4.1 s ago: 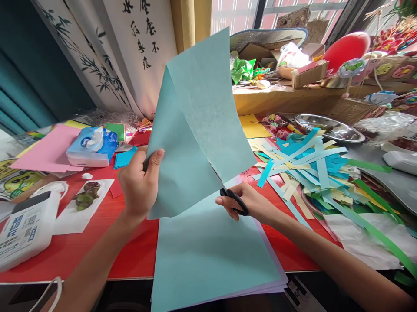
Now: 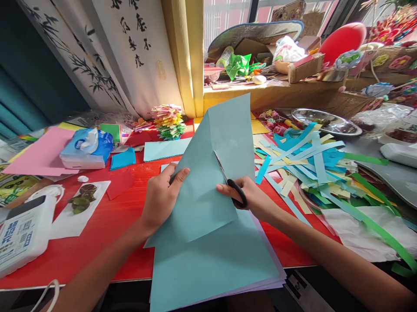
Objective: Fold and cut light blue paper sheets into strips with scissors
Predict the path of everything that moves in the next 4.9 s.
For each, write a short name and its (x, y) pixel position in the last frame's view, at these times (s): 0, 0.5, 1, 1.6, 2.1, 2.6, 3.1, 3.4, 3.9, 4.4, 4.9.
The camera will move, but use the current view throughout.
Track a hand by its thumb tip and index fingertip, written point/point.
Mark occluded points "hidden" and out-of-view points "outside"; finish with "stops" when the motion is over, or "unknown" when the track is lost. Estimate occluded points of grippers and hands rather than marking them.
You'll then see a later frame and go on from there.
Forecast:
black-handled scissors: (229, 182) (230, 180) (230, 179) (233, 178) (233, 176) (233, 175) (234, 175) (234, 174) (235, 173) (236, 173) (239, 172)
light blue paper sheet with diagonal crease: (206, 179) (206, 184) (206, 187) (208, 192) (208, 194) (208, 196) (209, 200) (209, 201) (210, 206) (212, 212) (213, 214)
left hand: (189, 170)/(184, 180) (193, 172)/(189, 181) (196, 174)/(193, 180) (199, 177)/(194, 185) (201, 179)/(190, 191) (202, 181)/(189, 193) (204, 183)/(190, 195) (205, 184)/(191, 196) (208, 187)/(194, 198) (210, 189)/(198, 200) (211, 191)/(197, 202)
right hand: (216, 189)/(240, 197) (216, 188)/(238, 196) (217, 186)/(238, 195) (218, 182)/(240, 193) (220, 180)/(239, 193) (220, 180)/(239, 190) (221, 179)/(239, 190) (221, 177)/(239, 190) (223, 177)/(236, 191) (223, 176)/(241, 191) (225, 173)/(239, 190)

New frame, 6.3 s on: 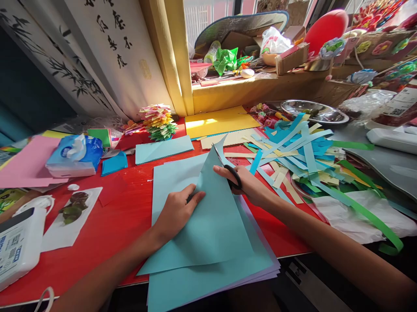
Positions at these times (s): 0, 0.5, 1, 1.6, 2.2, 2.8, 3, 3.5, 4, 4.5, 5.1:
black-handled scissors: (227, 168) (232, 162) (248, 156) (257, 160) (273, 166) stops
light blue paper sheet with diagonal crease: (207, 218) (201, 213) (174, 179) (200, 185) (200, 171) (208, 182) (207, 181) (215, 184) (218, 182) (218, 182) (214, 189)
left hand: (205, 192)/(192, 204) (195, 183)/(193, 192) (163, 165)/(168, 164) (181, 174)/(183, 175) (185, 176)/(175, 183) (167, 166)/(164, 148) (168, 167)/(169, 152) (180, 175)/(186, 162) (189, 182)/(192, 161) (191, 184)/(195, 166) (168, 178)/(179, 185)
right hand: (213, 171)/(230, 186) (221, 159)/(229, 178) (252, 162)/(253, 147) unknown

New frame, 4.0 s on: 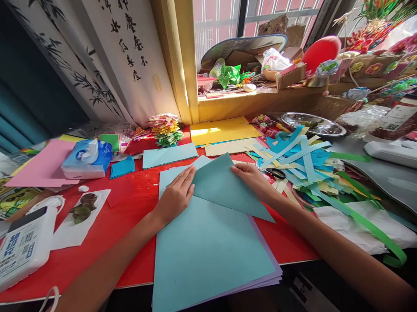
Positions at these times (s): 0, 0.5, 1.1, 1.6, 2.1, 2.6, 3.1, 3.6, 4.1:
light blue paper sheet with diagonal crease: (223, 187) (223, 188) (219, 194) (213, 184) (210, 192) (193, 158) (223, 194) (209, 229) (210, 236)
left hand: (195, 187)/(199, 167) (197, 189)/(201, 172) (176, 182)/(186, 189) (185, 174)/(184, 171) (179, 178)/(180, 175) (164, 178)/(169, 173) (189, 218)/(206, 208) (199, 182)/(197, 166) (196, 179)/(194, 171)
right hand: (231, 167)/(230, 176) (233, 164)/(230, 175) (238, 161)/(233, 161) (235, 163)/(232, 160) (239, 173)/(231, 171) (248, 146)/(229, 147) (237, 161)/(238, 155) (218, 181)/(218, 187) (221, 176)/(226, 186)

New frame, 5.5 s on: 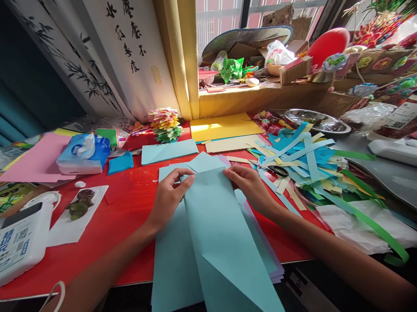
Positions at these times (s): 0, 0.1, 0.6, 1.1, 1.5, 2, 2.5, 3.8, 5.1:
light blue paper sheet with diagonal crease: (223, 238) (230, 238) (209, 171) (209, 165) (208, 168) (208, 168) (209, 169) (210, 172) (216, 171)
left hand: (194, 177)/(194, 175) (197, 178)/(195, 178) (173, 164)/(173, 167) (179, 167)/(177, 160) (176, 165)/(168, 150) (175, 165)/(170, 154) (176, 166)/(171, 155) (176, 167)/(170, 155) (181, 170)/(183, 161)
right hand: (225, 169)/(229, 182) (226, 168)/(232, 182) (250, 143)/(231, 160) (238, 158)/(236, 161) (238, 157)/(239, 163) (243, 154)/(248, 150) (245, 153)/(250, 153) (244, 152)/(246, 156) (251, 148)/(252, 152)

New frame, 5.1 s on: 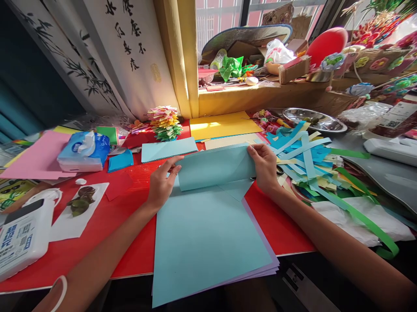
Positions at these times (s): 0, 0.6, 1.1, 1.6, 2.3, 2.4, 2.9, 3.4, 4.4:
right hand: (249, 146)/(250, 150) (249, 147)/(249, 150) (247, 147)/(247, 149) (247, 147)/(247, 148) (242, 150)/(241, 156) (242, 150)/(244, 159) (243, 150)/(242, 156) stops

